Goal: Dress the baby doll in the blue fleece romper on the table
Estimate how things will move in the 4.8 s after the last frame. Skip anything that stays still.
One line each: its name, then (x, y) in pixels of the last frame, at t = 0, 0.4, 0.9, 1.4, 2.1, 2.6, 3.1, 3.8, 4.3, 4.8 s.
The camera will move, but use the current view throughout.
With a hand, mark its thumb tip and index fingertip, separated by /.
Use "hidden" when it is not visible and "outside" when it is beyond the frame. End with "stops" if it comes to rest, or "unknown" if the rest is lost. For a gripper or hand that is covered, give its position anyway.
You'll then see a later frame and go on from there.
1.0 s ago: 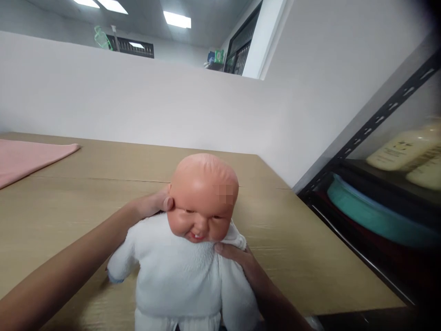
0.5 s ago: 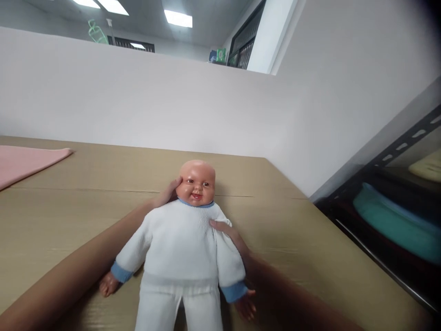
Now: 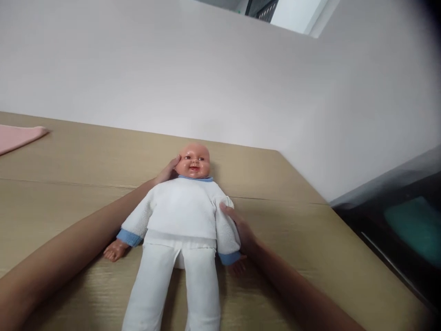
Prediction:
left hand: (182, 155)/(198, 164) (183, 155)/(199, 164) (183, 155)/(198, 166) (184, 157)/(196, 168) (185, 158)/(195, 166) (187, 158)/(196, 168) (186, 158)/(196, 167) (198, 276)/(186, 283) unknown
right hand: (218, 201)/(207, 203) (216, 199)/(217, 191) (216, 199)/(215, 194) (216, 200)/(215, 196) (216, 202)/(214, 196) (217, 202)/(215, 196) (217, 202)/(215, 196) outside/(221, 308) unknown

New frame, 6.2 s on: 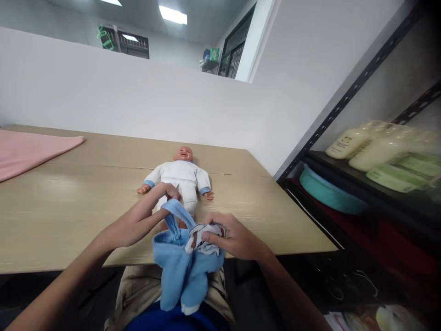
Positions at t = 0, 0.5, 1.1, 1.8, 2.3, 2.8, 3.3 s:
blue fleece romper: (185, 257) (174, 260) (172, 242) (175, 248) (176, 250) (169, 243) (167, 242)
left hand: (173, 207)/(178, 206) (182, 215)/(186, 208) (165, 236)/(169, 216) (160, 238)/(170, 223) (148, 248)/(163, 242) (152, 241)/(163, 232) (151, 232)/(167, 222)

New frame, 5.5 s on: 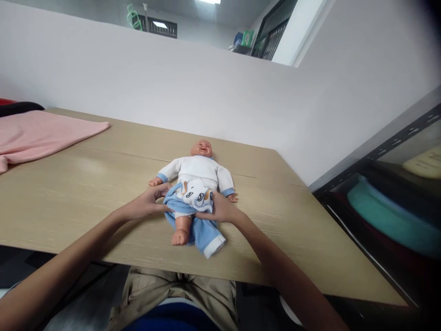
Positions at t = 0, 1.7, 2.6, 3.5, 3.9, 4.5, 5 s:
blue fleece romper: (193, 211) (204, 220) (206, 217) (205, 212) (211, 227) (213, 238) (212, 232)
left hand: (174, 209)/(173, 200) (202, 213)/(214, 209) (199, 212)/(203, 214) (198, 208)/(201, 205) unknown

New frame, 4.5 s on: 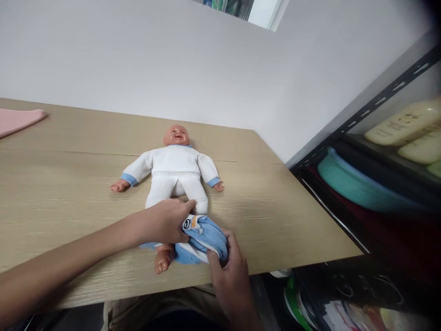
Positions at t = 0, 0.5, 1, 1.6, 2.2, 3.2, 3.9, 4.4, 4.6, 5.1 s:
baby doll in white outfit: (175, 172) (178, 171) (178, 171) (178, 170) (178, 171) (176, 159) (176, 159) (176, 159) (176, 159) (181, 157)
blue fleece romper: (200, 239) (198, 233) (193, 231) (192, 228) (188, 218) (180, 215) (176, 201) (172, 190) (175, 193) (176, 190)
left hand: (184, 236)/(192, 219) (189, 226)/(199, 209) (193, 223)/(198, 218) (190, 219)/(198, 206) (190, 220)/(187, 221) unknown
right hand: (212, 247)/(214, 235) (208, 237)/(211, 226) (203, 234)/(207, 228) (199, 234)/(206, 219) (207, 230)/(206, 217) (205, 197)/(205, 196) (195, 181)/(199, 182) (190, 166)/(194, 169) (195, 175)/(199, 178) (200, 169)/(203, 170)

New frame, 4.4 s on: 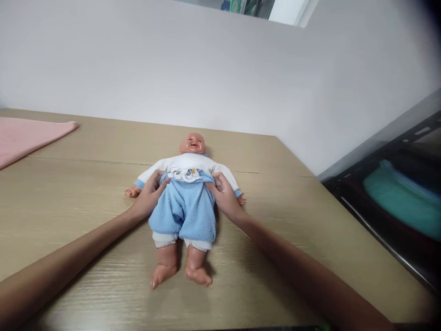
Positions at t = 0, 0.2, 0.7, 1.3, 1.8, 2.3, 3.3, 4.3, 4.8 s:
baby doll in white outfit: (189, 175) (189, 175) (195, 175) (193, 174) (194, 176) (194, 180) (199, 184) (196, 181) (196, 181)
blue fleece romper: (185, 206) (187, 209) (189, 206) (189, 207) (193, 206) (196, 207) (195, 208) (193, 209) (194, 206)
left hand: (173, 178)/(170, 178) (170, 188)/(168, 188) (171, 178)/(169, 179) (176, 175)/(172, 183) (166, 175)/(168, 179) (165, 177)/(167, 177) (165, 191)/(166, 189) (162, 163)/(161, 169) unknown
right hand: (205, 181)/(209, 182) (210, 190)/(213, 192) (215, 184)/(218, 183) (214, 171)/(215, 177) (226, 178)/(223, 180) (225, 182)/(229, 175) (175, 165)/(160, 158) (180, 161)/(184, 164) (191, 156)/(191, 157)

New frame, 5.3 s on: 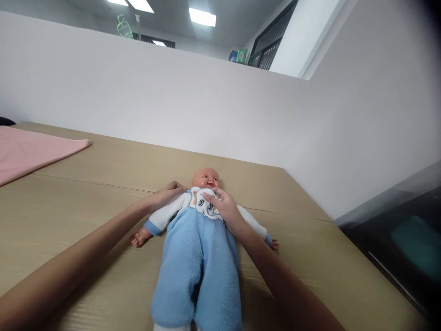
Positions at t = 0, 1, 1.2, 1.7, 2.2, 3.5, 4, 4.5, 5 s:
baby doll in white outfit: (203, 217) (202, 218) (201, 222) (202, 225) (202, 226) (201, 227) (199, 226) stops
blue fleece romper: (200, 252) (200, 256) (199, 264) stops
left hand: (187, 187)/(183, 189) (189, 189)/(186, 192) (220, 205)/(219, 201) (234, 210)/(234, 208) (234, 208)/(234, 207) (225, 200)/(225, 199) (217, 197)/(217, 197) (214, 198)/(216, 198) (219, 199)/(220, 199)
right hand: (201, 194)/(202, 193) (244, 233)/(244, 218) (262, 243)/(260, 228) (249, 208)/(256, 200) (232, 227)/(228, 217) unknown

